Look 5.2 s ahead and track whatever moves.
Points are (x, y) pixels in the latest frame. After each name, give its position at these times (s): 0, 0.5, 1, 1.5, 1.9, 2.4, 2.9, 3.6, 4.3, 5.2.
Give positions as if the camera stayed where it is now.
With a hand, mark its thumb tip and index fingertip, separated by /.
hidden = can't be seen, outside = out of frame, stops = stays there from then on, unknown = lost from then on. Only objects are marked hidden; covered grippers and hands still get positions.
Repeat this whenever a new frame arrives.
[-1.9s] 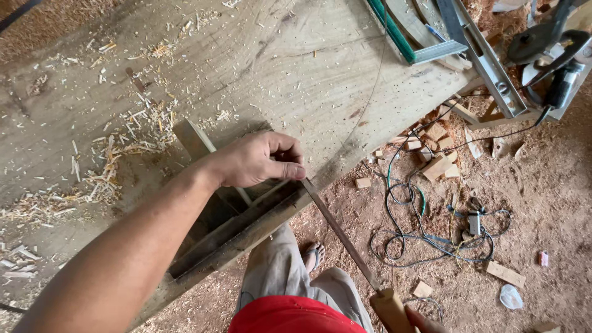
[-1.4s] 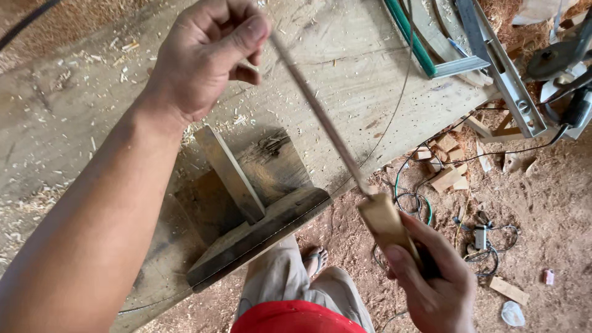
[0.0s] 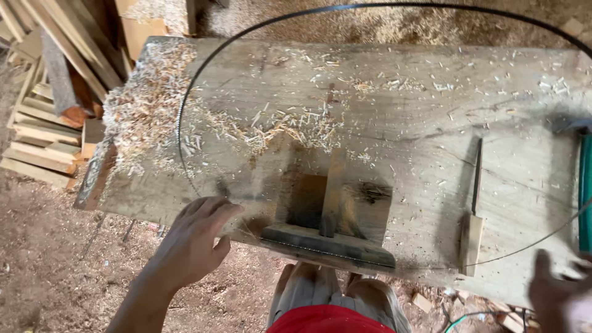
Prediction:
metal file with wooden handle: (475, 208) (475, 208) (475, 208) (475, 208) (475, 208) (475, 208) (475, 208) (475, 208) (475, 208) outside
band saw blade loop: (278, 19) (265, 21) (273, 30) (246, 34) (255, 31) (266, 20) (270, 23) (275, 21) (264, 24) (264, 24)
left hand: (226, 238)/(237, 207) (235, 233)/(236, 221) (216, 224)/(230, 216) (142, 201)/(153, 187) (178, 220)/(180, 188) (226, 233)/(231, 230) (227, 231)/(234, 226) (221, 233)/(233, 225) (218, 237)/(210, 224) (254, 152)/(255, 145)
right hand: (532, 254)/(576, 253) (552, 240)/(586, 239) (555, 305)/(579, 309) (433, 274)/(443, 276) (433, 273)/(444, 271) (434, 272)/(444, 276) (443, 272)/(449, 274) (435, 272)/(445, 271) (472, 277)/(498, 264) outside

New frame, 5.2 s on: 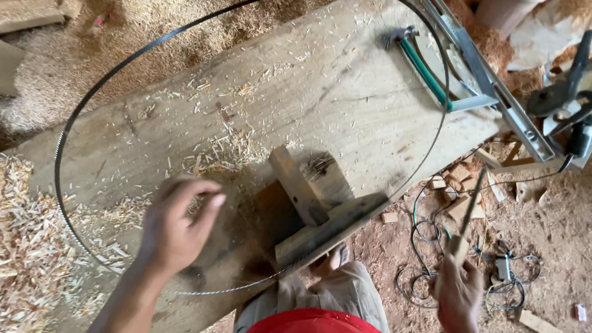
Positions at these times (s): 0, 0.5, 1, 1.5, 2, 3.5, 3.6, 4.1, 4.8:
metal file with wooden handle: (465, 225) (338, 321) outside (329, 309) (302, 274) (333, 306) (342, 329) (318, 273) (326, 282)
left hand: (223, 202)/(218, 195) (291, 231)/(293, 227) (287, 242)/(288, 239) (273, 213)/(274, 213) (257, 186)/(260, 186) (282, 209)/(284, 209) (295, 239)/(294, 236) (271, 184)/(274, 185) (274, 188)/(276, 189)
right hand: (447, 259)/(455, 257) outside/(385, 327) outside outside/(362, 320) outside/(345, 316) outside outside outside/(361, 318) outside/(361, 312)

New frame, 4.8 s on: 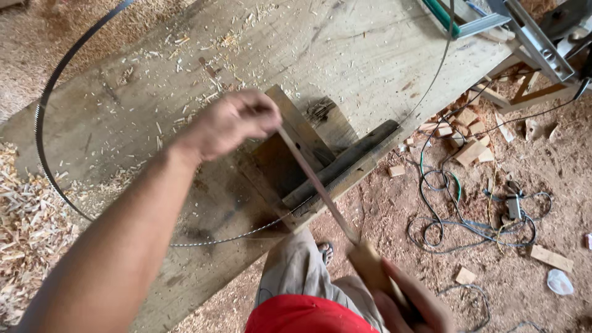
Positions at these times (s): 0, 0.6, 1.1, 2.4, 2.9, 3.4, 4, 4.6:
metal file with wooden handle: (340, 220) (337, 214) (325, 213) (326, 205) (361, 252) (367, 249) (373, 243) (347, 209)
left hand: (273, 123)/(276, 126) (273, 118)/(275, 121) (267, 121)/(269, 122) (267, 118)/(269, 121) (305, 168)/(303, 167) (309, 165)/(307, 165) (311, 151)/(309, 152) (288, 115)/(287, 120)
right hand: (371, 275)/(380, 246) (370, 279)/(381, 247) (364, 284)/(373, 255) (362, 274)/(371, 243) (382, 293)/(391, 264) (389, 302)/(399, 272) (393, 295)/(401, 265) (384, 278)/(393, 247)

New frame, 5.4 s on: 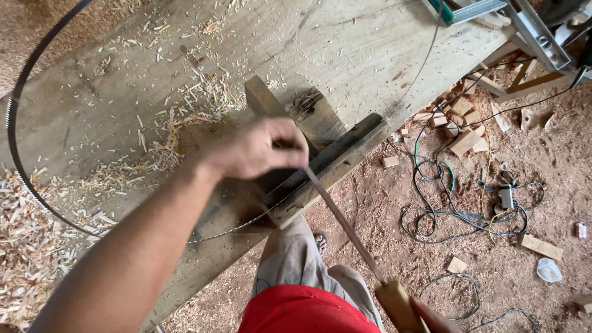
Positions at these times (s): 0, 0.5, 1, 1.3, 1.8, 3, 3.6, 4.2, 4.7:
metal file with wooden handle: (362, 250) (321, 186) (328, 208) (353, 217) (317, 184) (341, 212) (359, 240) (365, 241) (356, 209)
left hand: (300, 160)/(299, 160) (255, 96)/(259, 98) (267, 121)/(269, 122) (287, 125)/(288, 128) (259, 96)/(262, 98) (284, 128)/(282, 129) (304, 158)/(302, 155) (309, 161)/(306, 157) (289, 116)/(290, 117)
right hand: (390, 298)/(399, 270) (361, 258)/(371, 227) (360, 267)/(369, 239) (383, 281)/(392, 252) (358, 258)/(368, 231) (370, 273)/(382, 243) (378, 285)/(390, 259) (395, 285)/(405, 258) (386, 259)/(396, 229)

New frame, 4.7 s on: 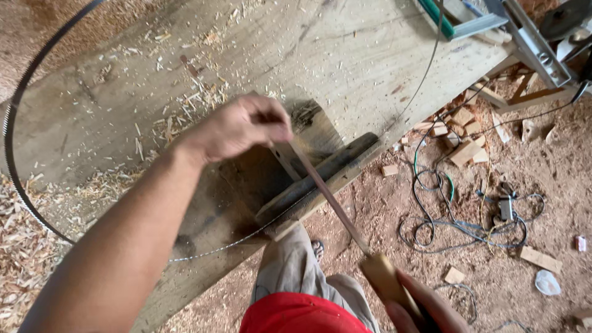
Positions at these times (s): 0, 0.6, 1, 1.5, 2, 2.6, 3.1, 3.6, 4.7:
metal file with wooden handle: (352, 229) (329, 188) (368, 253) (345, 213) (323, 191) (341, 207) (371, 254) (360, 211) (339, 201)
left hand: (286, 135)/(287, 135) (262, 98)/(262, 99) (311, 173)/(309, 169) (277, 121)/(278, 122) (260, 102)/(263, 102) (281, 118)/(281, 122) (314, 167)/(310, 166) (292, 119)/(292, 121) (282, 115)/(280, 116)
right hand: (380, 279)/(391, 249) (371, 266)/(381, 236) (382, 297)/(393, 267) (381, 283)/(391, 251) (367, 259)/(374, 229) (380, 272)/(388, 245) (410, 315)/(420, 288) (408, 293)/(415, 264) (381, 270)/(389, 242)

